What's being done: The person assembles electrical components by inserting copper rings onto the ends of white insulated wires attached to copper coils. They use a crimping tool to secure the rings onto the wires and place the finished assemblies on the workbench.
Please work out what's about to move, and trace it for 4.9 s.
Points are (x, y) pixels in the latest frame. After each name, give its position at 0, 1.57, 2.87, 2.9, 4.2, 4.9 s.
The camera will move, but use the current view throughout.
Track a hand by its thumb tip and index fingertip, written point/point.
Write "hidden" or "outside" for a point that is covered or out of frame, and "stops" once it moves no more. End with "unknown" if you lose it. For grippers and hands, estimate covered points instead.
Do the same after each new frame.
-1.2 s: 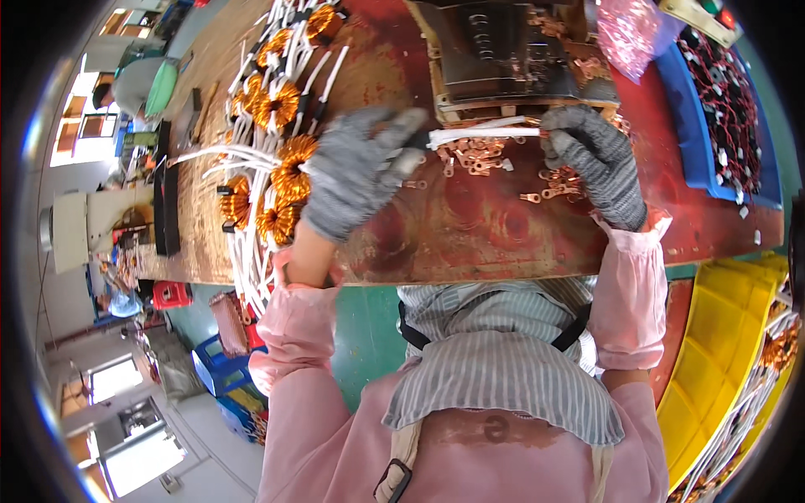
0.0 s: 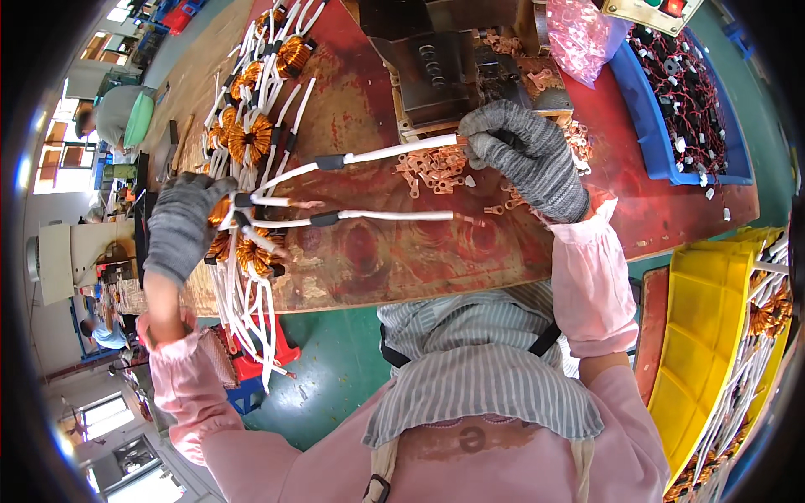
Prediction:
copper coil with white insulated wires: (221, 211) (279, 201) (283, 192) (284, 193) (268, 199) (276, 200)
copper ring terminal: (462, 140) (484, 124) (490, 125) (490, 128) (487, 137) (477, 107)
left hand: (208, 224)/(227, 184) (409, 150)/(420, 125) (422, 150)/(427, 122) (430, 152)/(434, 123) (420, 156)/(425, 139) (387, 148)/(408, 114)
right hand: (478, 142)/(466, 129) (500, 122)/(489, 110) (512, 120)/(500, 105) (513, 126)/(502, 109) (504, 137)/(497, 123) (502, 105)/(488, 92)

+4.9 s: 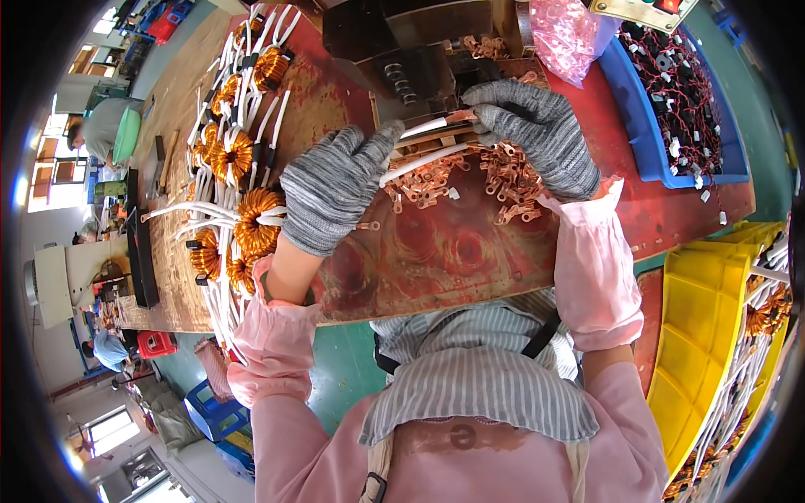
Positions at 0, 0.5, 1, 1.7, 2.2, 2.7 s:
copper coil with white insulated wires: (259, 223) (268, 215) (259, 218) (171, 176) (158, 139) (159, 118)
copper ring terminal: (460, 117) (472, 133) (475, 138) (458, 126) (454, 107) (450, 97)
left hand: (370, 162)/(389, 125) (321, 196)/(314, 154) (271, 231)/(265, 202) (167, 187)/(187, 150) (148, 160)/(178, 121) (141, 150)/(174, 107)
right hand: (487, 113)/(472, 100) (485, 132)/(477, 121) (490, 135)/(482, 123) (479, 124)/(469, 108) (478, 102)/(464, 89) (467, 89)/(455, 76)

